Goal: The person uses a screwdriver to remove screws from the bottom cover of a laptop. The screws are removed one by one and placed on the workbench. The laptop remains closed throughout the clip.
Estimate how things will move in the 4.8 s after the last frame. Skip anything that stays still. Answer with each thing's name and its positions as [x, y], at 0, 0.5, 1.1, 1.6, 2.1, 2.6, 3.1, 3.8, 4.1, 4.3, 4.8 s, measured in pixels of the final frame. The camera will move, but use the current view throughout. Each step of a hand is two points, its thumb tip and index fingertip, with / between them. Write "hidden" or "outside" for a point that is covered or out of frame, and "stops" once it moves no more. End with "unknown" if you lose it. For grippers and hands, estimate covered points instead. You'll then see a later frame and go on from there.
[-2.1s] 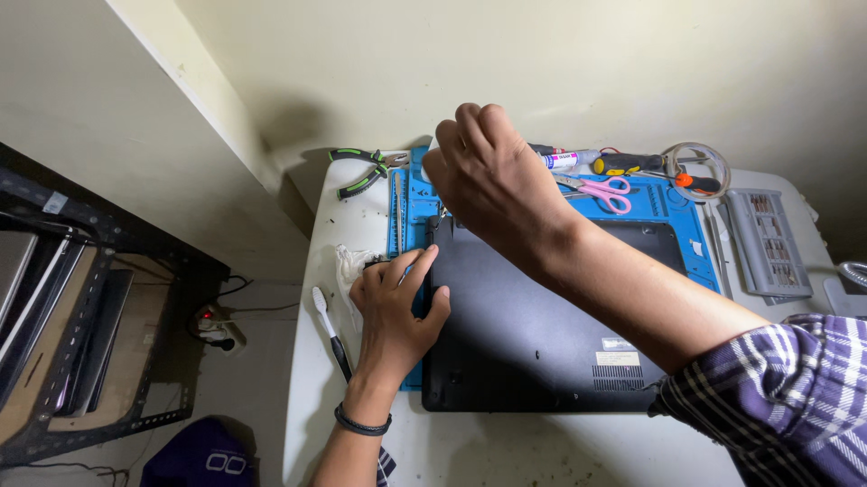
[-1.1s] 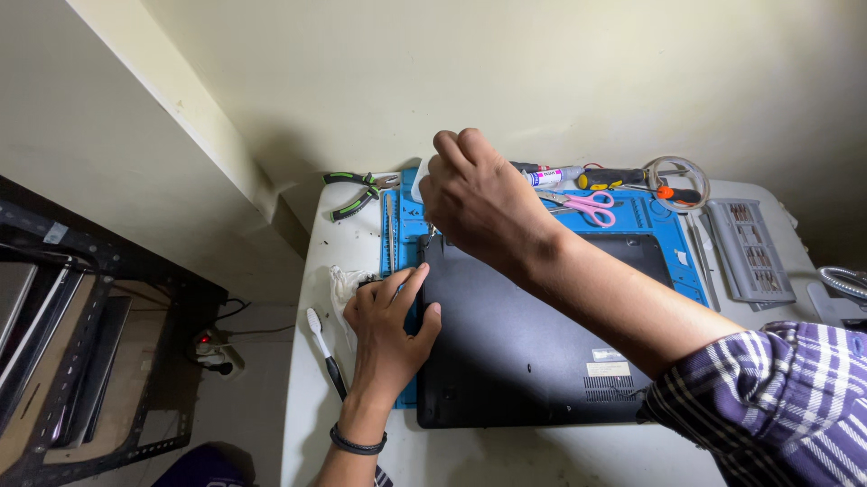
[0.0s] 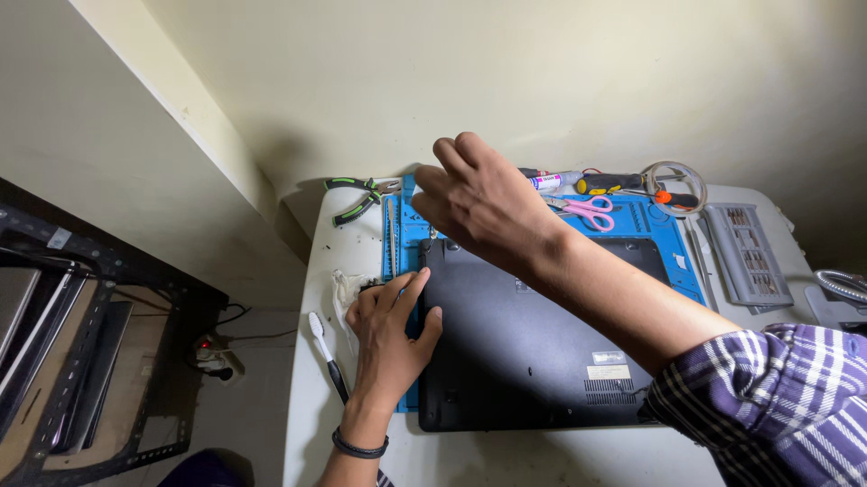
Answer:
thin black-handled screwdriver with a magnet on its shaft: [435, 231] hidden hidden hidden [436, 228] [470, 243] [498, 259] [519, 309] [533, 329] [541, 340] [520, 341]
left hand: [433, 311]/[428, 271] [434, 309]/[425, 272] [436, 311]/[427, 272] [434, 311]/[427, 272] [434, 313]/[427, 272] [416, 291]/[411, 268] [427, 313]/[439, 293] [401, 329]/[409, 324] [406, 312]/[404, 319] [439, 323]/[442, 323] [441, 360]/[450, 330]
right hand: [460, 213]/[462, 208] [457, 206]/[463, 204] [451, 209]/[453, 211] [460, 205]/[463, 216] [463, 207]/[465, 212] [470, 232]/[495, 226] [509, 255]/[517, 246] [539, 304]/[537, 299] [556, 327]/[556, 323] [561, 336]/[560, 330] [560, 335]/[534, 329]

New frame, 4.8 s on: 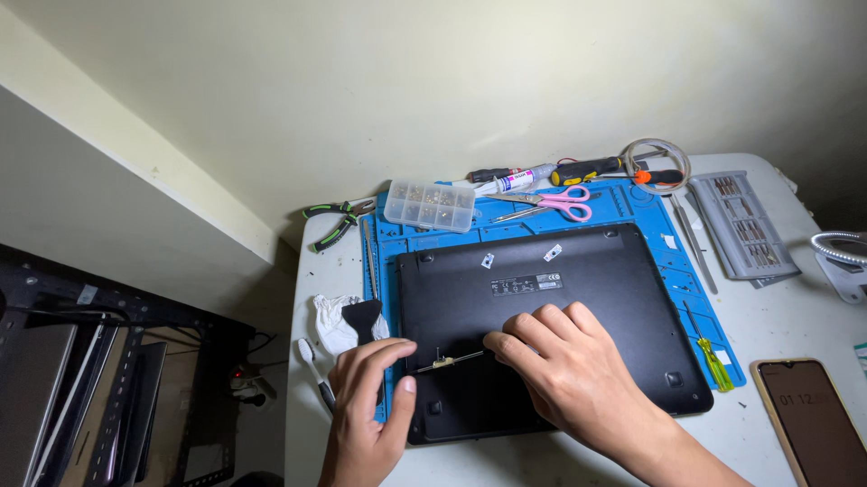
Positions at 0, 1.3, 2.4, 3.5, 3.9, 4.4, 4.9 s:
thin black-handled screwdriver with a magnet on its shaft: [480, 353] [404, 368] [397, 372] [399, 361] [400, 358] hidden hidden
left hand: [406, 381]/[415, 349] [399, 416]/[402, 389] [397, 416]/[402, 388] [399, 416]/[394, 395] [398, 416]/[400, 390] stops
right hand: [519, 343]/[492, 340] [436, 362]/[432, 357] [434, 363]/[426, 360] [398, 365]/[407, 363] [413, 308]/[434, 329] [390, 349]/[420, 358] [409, 367]/[420, 370]

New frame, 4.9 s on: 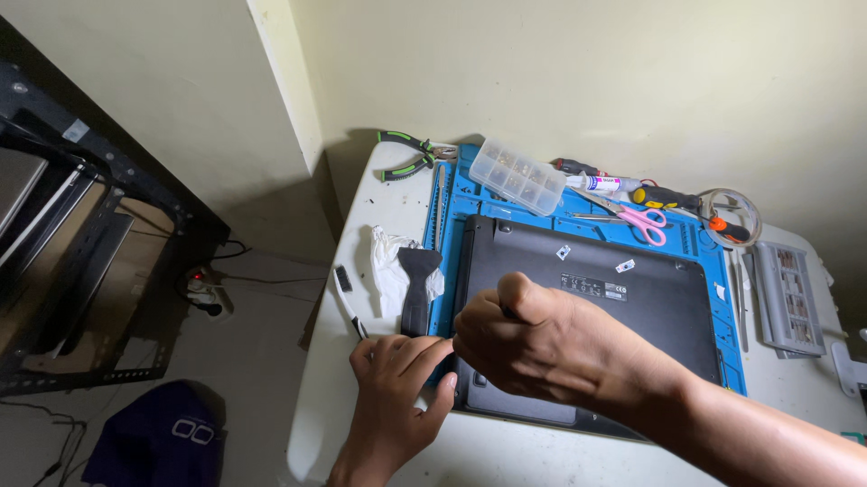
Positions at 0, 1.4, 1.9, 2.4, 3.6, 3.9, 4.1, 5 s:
thin black-handled screwdriver with a magnet on its shaft: hidden [468, 333] [501, 335] hidden hidden [495, 336] [500, 335] [524, 331]
left hand: [449, 376]/[454, 347] [452, 376]/[455, 347] [453, 379]/[462, 351] [448, 371]/[439, 369] [457, 377]/[464, 348] [456, 378]/[466, 347] [457, 378]/[460, 350] [466, 372]/[470, 344]
right hand: [513, 332]/[514, 338] [499, 328]/[515, 337] [512, 310]/[525, 311] [508, 313]/[513, 328] [521, 306]/[530, 325] [535, 308]/[539, 328] [522, 328]/[521, 335] [560, 309]/[554, 318]

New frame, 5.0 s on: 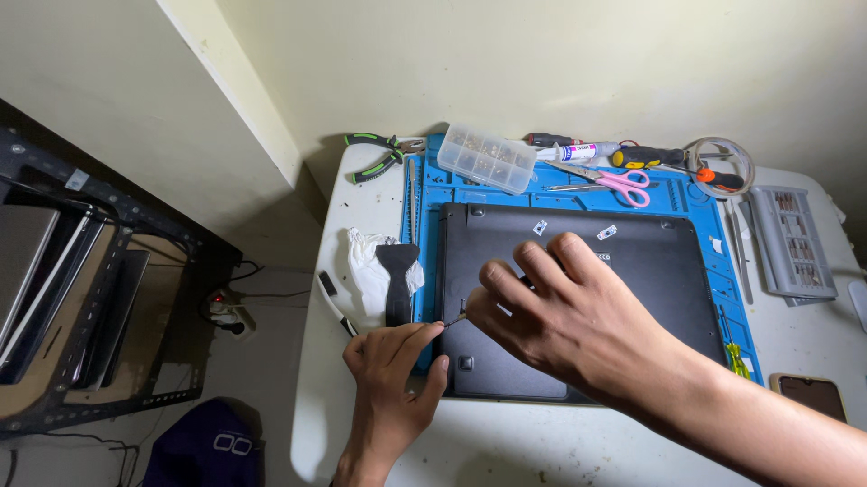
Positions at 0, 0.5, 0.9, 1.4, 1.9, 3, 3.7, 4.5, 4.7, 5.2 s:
thin black-handled screwdriver with a magnet on its shaft: [471, 311] [497, 312] [521, 337] [509, 350] [498, 364] hidden hidden hidden hidden hidden
left hand: [441, 358]/[443, 331] [440, 346]/[444, 339] [451, 355]/[461, 347] [455, 371]/[454, 336] [433, 394]/[435, 359] stops
right hand: [504, 285]/[501, 295] [534, 289]/[518, 292] [582, 320]/[540, 320] [556, 337]/[527, 336] [521, 370]/[511, 361] [487, 398]/[473, 392] [477, 386]/[447, 357] [481, 376]/[488, 380] stops

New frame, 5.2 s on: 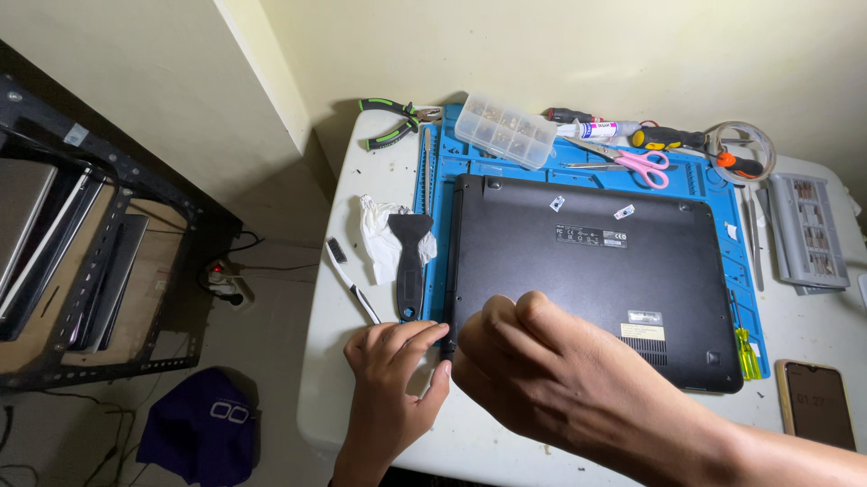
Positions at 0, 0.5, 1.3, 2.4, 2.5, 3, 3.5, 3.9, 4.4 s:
thin black-handled screwdriver with a magnet on its shaft: hidden hidden [537, 410] [606, 419] [606, 419] [606, 419] [606, 419] [624, 430] [702, 401]
left hand: [445, 364]/[446, 332] [444, 364]/[445, 332] [494, 398]/[504, 387] [500, 325]/[467, 267] [499, 306]/[459, 250] [499, 289]/[460, 238] [509, 293]/[483, 248] [597, 346]/[604, 314] [601, 354]/[605, 306]
right hand: [501, 349]/[504, 350] [502, 350]/[503, 348] [581, 391]/[561, 395] [691, 384]/[704, 357] [716, 335]/[737, 300] [680, 331]/[717, 297] [608, 385]/[611, 378] [651, 422]/[658, 423] [812, 444]/[755, 405]

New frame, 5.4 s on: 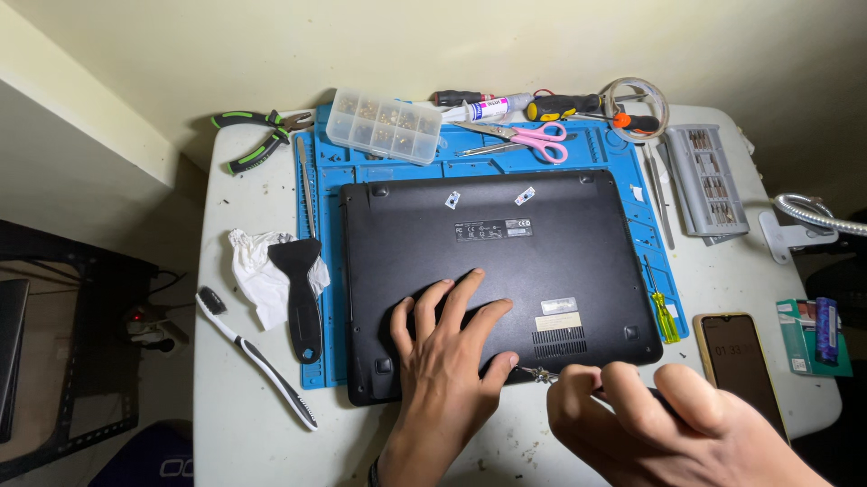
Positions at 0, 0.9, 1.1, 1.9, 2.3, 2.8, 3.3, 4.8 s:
thin black-handled screwdriver with a magnet on its shaft: [583, 386] [573, 377] [567, 370] [579, 367] [571, 372] [574, 375] [573, 377] [562, 413]
left hand: [512, 359]/[508, 310] [517, 357]/[508, 309] [518, 350]/[506, 308] [513, 360]/[507, 309] [516, 352]/[507, 309] [514, 356]/[508, 310] [514, 361]/[505, 311] [412, 329]/[395, 286]
right hand: [610, 411]/[582, 382] [598, 396]/[582, 368] [614, 387]/[592, 359] [620, 385]/[575, 375] [614, 395]/[590, 355] [612, 396]/[591, 367] [628, 400]/[578, 387] [571, 396]/[575, 401]

